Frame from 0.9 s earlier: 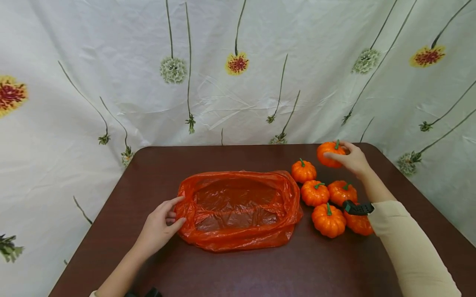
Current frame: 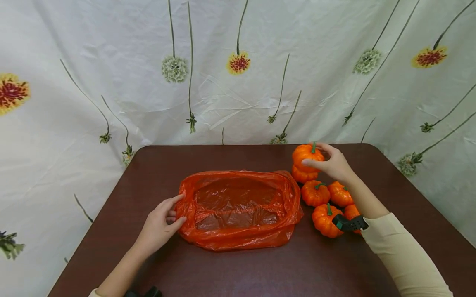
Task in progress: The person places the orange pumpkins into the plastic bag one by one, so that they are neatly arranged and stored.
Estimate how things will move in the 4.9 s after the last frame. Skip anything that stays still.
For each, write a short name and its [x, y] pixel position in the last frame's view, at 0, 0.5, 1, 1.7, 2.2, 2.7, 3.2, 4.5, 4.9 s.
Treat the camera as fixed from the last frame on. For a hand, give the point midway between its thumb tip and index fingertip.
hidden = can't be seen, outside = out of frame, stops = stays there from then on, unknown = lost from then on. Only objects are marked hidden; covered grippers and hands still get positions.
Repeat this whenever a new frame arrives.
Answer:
small orange pumpkin: [308, 158] [284, 166] [258, 175] [227, 187] [214, 192] [208, 191] stops
right hand: [297, 151] [273, 160] [246, 169] [215, 182] [202, 185] [198, 183] [196, 187] [227, 178] [257, 165]

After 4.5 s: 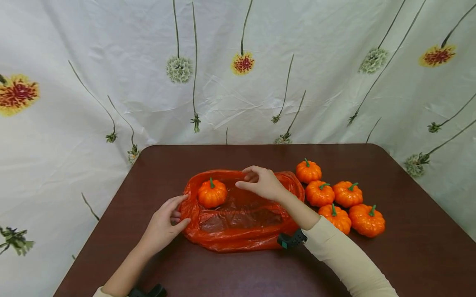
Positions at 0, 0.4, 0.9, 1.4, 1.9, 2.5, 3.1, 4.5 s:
small orange pumpkin: [309, 172] [309, 172] [309, 172] [306, 172] [305, 171] [304, 167] [288, 161] [245, 186]
right hand: [231, 178] [260, 165] [293, 153] [295, 162] [295, 166] [292, 161] [277, 157] [233, 182]

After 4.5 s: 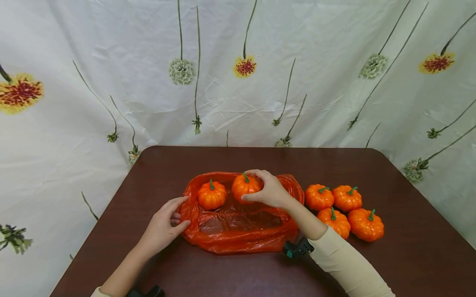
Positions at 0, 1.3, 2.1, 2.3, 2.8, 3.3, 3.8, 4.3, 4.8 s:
right hand: [234, 184] [226, 187] [226, 187] [228, 186] [246, 184] [274, 181] [307, 177] [329, 179] [340, 183]

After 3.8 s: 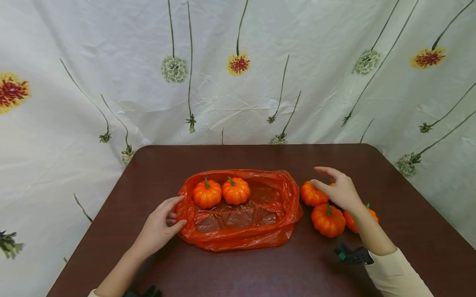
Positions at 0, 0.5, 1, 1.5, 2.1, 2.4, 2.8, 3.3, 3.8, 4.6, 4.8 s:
small orange pumpkin: [341, 194] [341, 194] [341, 194] [341, 193] [342, 191] [344, 187] [343, 181] [323, 177] [307, 175] [281, 180] [275, 182]
right hand: [302, 174] [324, 176] [335, 179] [333, 186] [332, 186] [335, 181] [336, 174] [317, 171] [300, 170] [273, 174] [267, 176]

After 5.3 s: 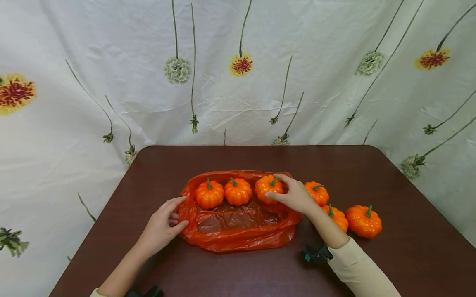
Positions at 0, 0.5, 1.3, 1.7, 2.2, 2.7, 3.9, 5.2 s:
small orange pumpkin: [317, 194] [317, 194] [317, 194] [317, 194] [317, 194] [317, 194] [317, 192] [299, 187]
right hand: [260, 184] [258, 184] [259, 184] [272, 179] [295, 176] [305, 181] [305, 185] [290, 180]

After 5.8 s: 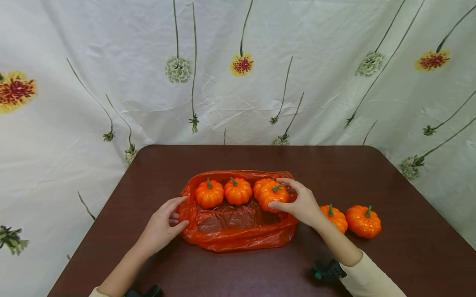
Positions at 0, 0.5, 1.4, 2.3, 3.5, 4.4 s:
small orange pumpkin: [274, 197] [244, 204] [215, 216] [211, 219] stops
right hand: [263, 191] [233, 197] [203, 211] [199, 216] [246, 199] [305, 196]

